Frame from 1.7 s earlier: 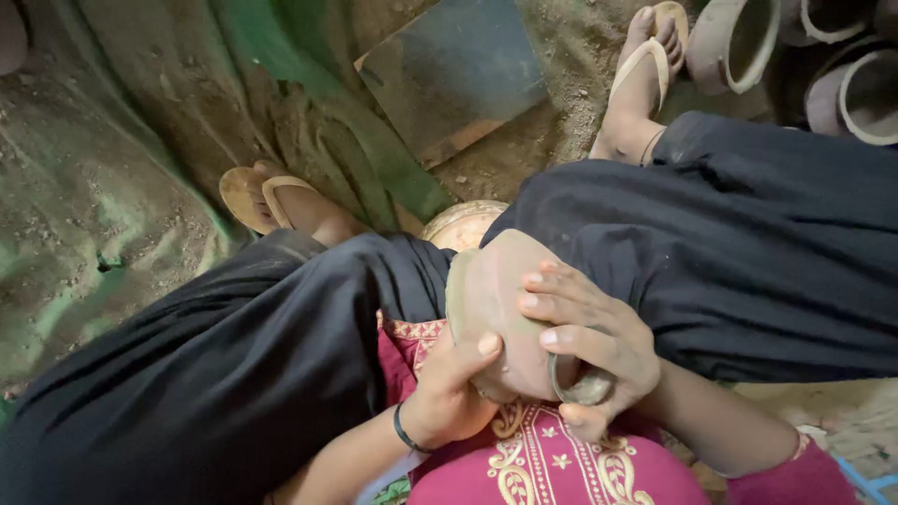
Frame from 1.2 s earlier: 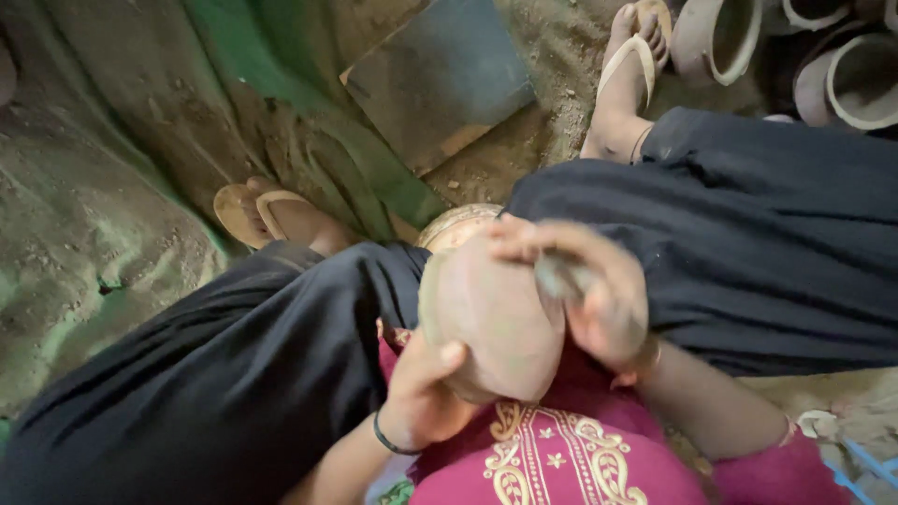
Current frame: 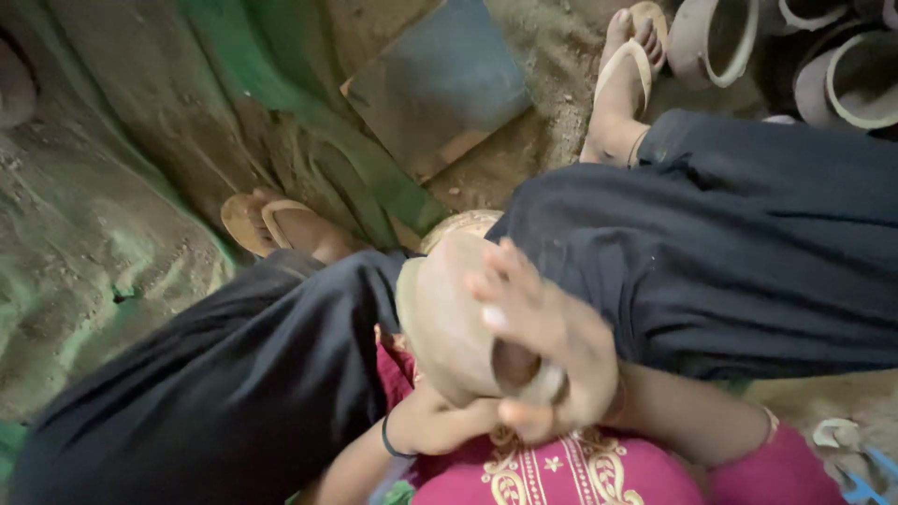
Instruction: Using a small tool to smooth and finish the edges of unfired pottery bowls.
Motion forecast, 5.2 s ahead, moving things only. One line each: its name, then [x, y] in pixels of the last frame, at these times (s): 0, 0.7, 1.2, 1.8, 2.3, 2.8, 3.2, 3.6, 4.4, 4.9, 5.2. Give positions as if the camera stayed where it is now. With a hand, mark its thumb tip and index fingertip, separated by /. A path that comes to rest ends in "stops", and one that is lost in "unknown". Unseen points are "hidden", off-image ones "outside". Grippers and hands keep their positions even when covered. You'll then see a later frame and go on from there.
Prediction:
unfired clay bowl: [463, 320] [443, 324] [507, 352] [450, 310] [464, 316] [479, 345] [519, 319] [466, 287] [444, 295] [453, 311] [462, 298]
metal ring scraping tool: [526, 370] [550, 382] [520, 262] [567, 340] [558, 370] [507, 282] [476, 229] [535, 253] [513, 355] [479, 232] [487, 423]
left hand: [500, 411]/[521, 357] [349, 366]/[449, 281] [479, 433]/[514, 382] [405, 383]/[456, 244] [487, 413]/[496, 303] [417, 332]/[481, 298] [514, 387]/[517, 358] [387, 270]/[424, 240] [390, 305]/[426, 265] [400, 416]/[488, 329] [370, 319]/[484, 274]
right hand: [504, 405]/[498, 309] [531, 419]/[521, 331] [548, 284]/[469, 241] [564, 375]/[542, 287] [540, 397]/[518, 324] [523, 388]/[528, 366] [482, 217]/[451, 215] [549, 275]/[511, 195] [485, 375]/[491, 305] [492, 227]/[463, 204] [468, 441]/[454, 366]

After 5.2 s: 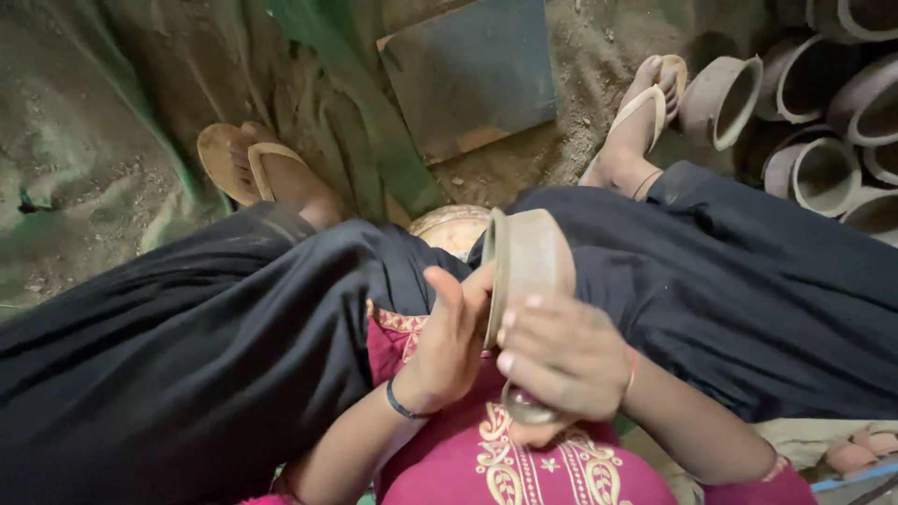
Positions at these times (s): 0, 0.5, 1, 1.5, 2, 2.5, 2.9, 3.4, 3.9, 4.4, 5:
unfired clay bowl: [528, 275] [491, 252] [499, 263] [520, 249] [476, 242] [469, 248] [468, 237] [508, 258] [532, 292] [538, 269] [502, 244]
metal ring scraping tool: [533, 401] [528, 322] [541, 308] [554, 227] [519, 274] [507, 281] [513, 289] [549, 262] [566, 237] [574, 198] [517, 302]
left hand: [431, 275]/[537, 258] [467, 261]/[503, 246] [460, 281]/[526, 253] [529, 269]/[543, 259] [477, 246]/[504, 246] [450, 248]/[502, 228] [434, 256]/[503, 231] [492, 282]/[539, 286] [550, 363]/[538, 332] [534, 330]/[525, 337] [452, 294]/[523, 242]
right hand: [503, 416]/[512, 339] [490, 316]/[524, 267] [502, 309]/[523, 253] [522, 246]/[543, 179] [495, 279]/[536, 226] [484, 308]/[496, 233] [496, 307]/[516, 234] [531, 276]/[552, 207] [557, 246]/[553, 205] [561, 223]/[550, 180] [499, 324]/[527, 242]

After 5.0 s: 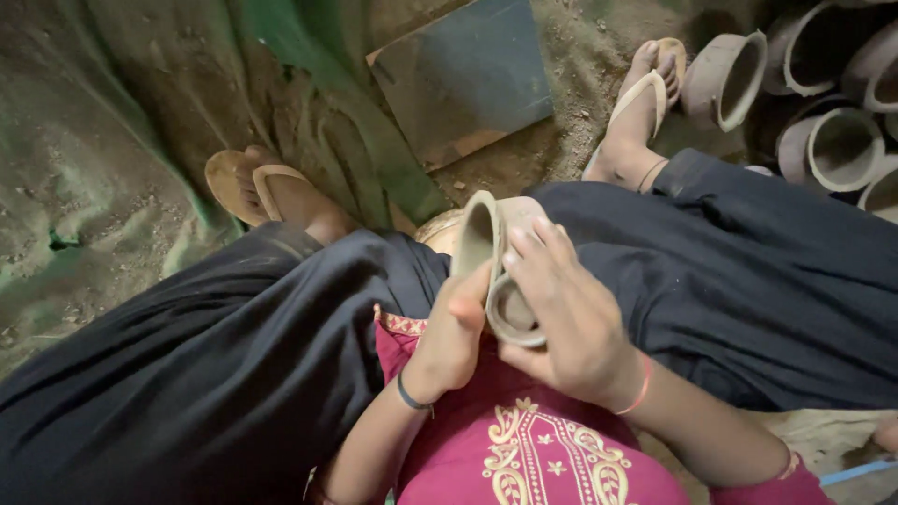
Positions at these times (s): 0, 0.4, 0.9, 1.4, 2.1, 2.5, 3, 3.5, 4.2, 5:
unfired clay bowl: [500, 252] [533, 285] [527, 274] [519, 277] [529, 279] [495, 264] [476, 259] [521, 278] [501, 264] [485, 262]
metal ring scraping tool: [518, 310] [549, 186] [549, 327] [514, 313] [520, 300] [581, 296] [528, 312] [557, 197] [536, 328] [520, 277]
left hand: [449, 307]/[522, 248] [532, 375]/[502, 355] [469, 301]/[534, 285] [480, 286]/[534, 278] [486, 280]/[531, 276] [464, 275]/[506, 263] [468, 336]/[518, 263] [530, 320]/[544, 269] [430, 289]/[528, 256] [436, 274]/[514, 266]
right hand: [502, 332]/[523, 250] [568, 194]/[531, 181] [506, 354]/[544, 249] [477, 319]/[496, 253] [484, 310]/[501, 249] [553, 334]/[534, 259] [494, 326]/[507, 267] [586, 175]/[540, 173] [495, 348]/[529, 283] [495, 275]/[516, 222]

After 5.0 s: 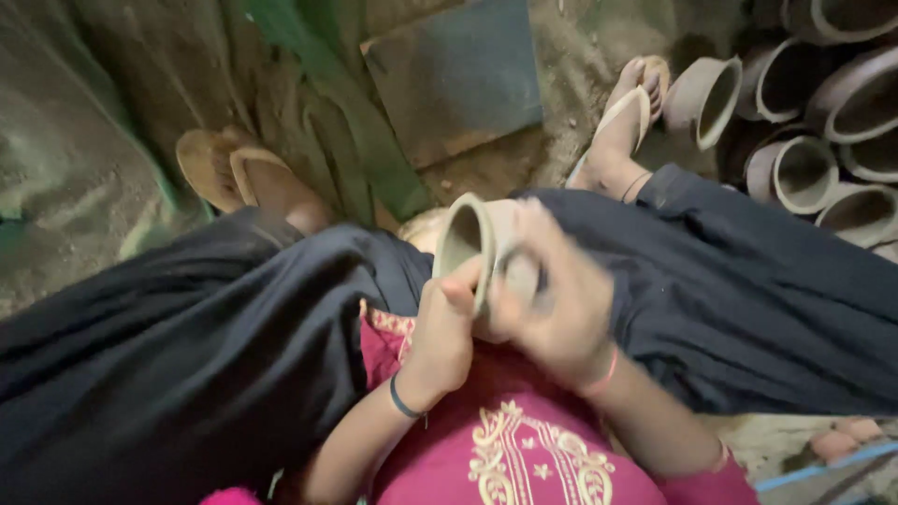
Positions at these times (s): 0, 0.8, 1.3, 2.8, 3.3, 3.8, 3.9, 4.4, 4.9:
unfired clay bowl: [485, 264] [460, 257] [500, 255] [515, 281] [501, 278] [487, 267] [488, 270] [479, 264] [501, 271]
metal ring scraping tool: [522, 281] [519, 312] [536, 177] [553, 199] [570, 320] [532, 311] [546, 316] [526, 321] [535, 341]
left hand: [437, 276]/[510, 267] [436, 259]/[481, 258] [533, 315]/[527, 284] [523, 346]/[513, 347] [475, 332]/[511, 311] [449, 336]/[520, 280] [437, 324]/[518, 272] [431, 273]/[505, 248] [458, 270]/[513, 277]
right hand: [495, 278]/[521, 225] [482, 310]/[525, 261] [557, 167]/[514, 166] [589, 177]/[530, 181] [535, 349]/[560, 262] [493, 329]/[520, 262] [505, 326]/[533, 265] [487, 323]/[523, 273] [495, 377]/[511, 287]

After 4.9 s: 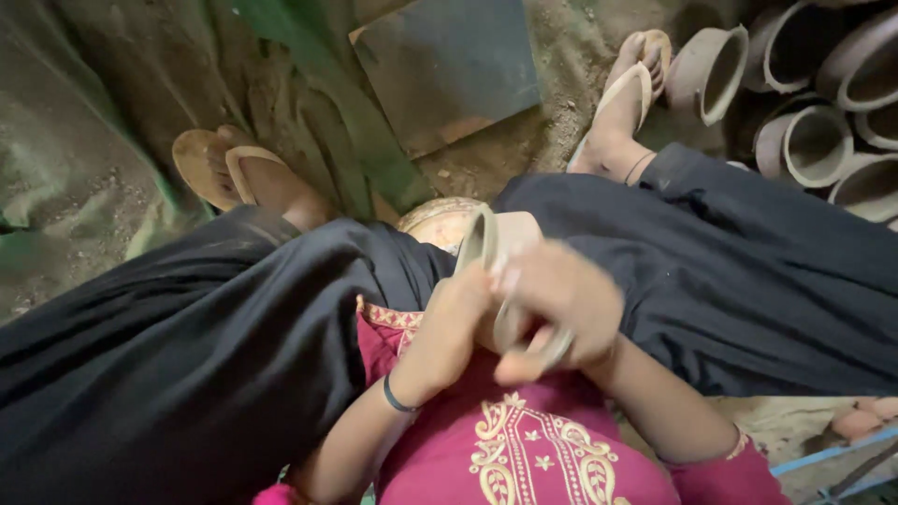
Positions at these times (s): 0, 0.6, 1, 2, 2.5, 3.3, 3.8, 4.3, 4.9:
unfired clay bowl: [500, 267] [515, 279] [498, 266] [513, 280] [489, 263] [467, 265] [512, 284] [519, 272] [515, 268]
metal ring scraping tool: [533, 337] [593, 289] [536, 302] [547, 310] [603, 323] [523, 308] [526, 192] [545, 320] [515, 306]
left hand: [457, 266]/[514, 272] [529, 326]/[521, 338] [495, 329]/[524, 277] [493, 302]/[507, 329] [447, 315]/[518, 281] [460, 333]/[507, 283] [538, 354]/[524, 342] [468, 301]/[523, 311] [480, 289]/[491, 325]
right hand: [494, 373]/[509, 282] [565, 308]/[570, 225] [497, 306]/[531, 251] [516, 341]/[517, 269] [670, 416]/[630, 250] [486, 311]/[507, 273] [535, 188]/[518, 176] [506, 353]/[545, 268] [474, 343]/[507, 245]

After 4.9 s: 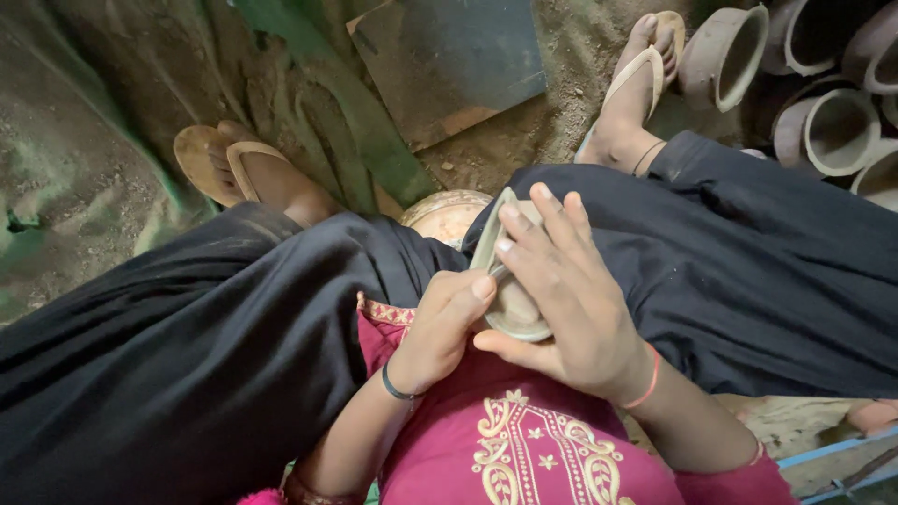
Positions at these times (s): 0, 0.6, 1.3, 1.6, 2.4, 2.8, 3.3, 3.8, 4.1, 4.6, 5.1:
unfired clay bowl: [519, 264] [531, 279] [523, 249] [519, 226] [493, 202] [463, 197] [424, 179] [486, 173] [447, 92] [454, 102] [446, 70]
metal ring scraping tool: [518, 304] [553, 192] [577, 206] [549, 151] [504, 176] [473, 159] [468, 241] [530, 86] [523, 80] [515, 76] [508, 72]
left hand: [483, 285]/[497, 321] [540, 363]/[515, 356] [491, 274]/[516, 281] [463, 253]/[505, 291] [420, 176]/[493, 169] [366, 227]/[453, 221] [347, 198]/[437, 154] [537, 203]/[518, 200] [485, 129]/[480, 130] [459, 156]/[451, 158] [499, 81]/[474, 36]
right hand: [476, 342]/[508, 241] [579, 176]/[521, 187] [564, 232]/[537, 193] [580, 141]/[529, 133] [462, 195]/[494, 134] [455, 176]/[456, 116] [440, 257]/[455, 195] [537, 67]/[510, 86] [545, 70]/[516, 56] [409, 75]/[398, 78] [536, 56]/[507, 38]

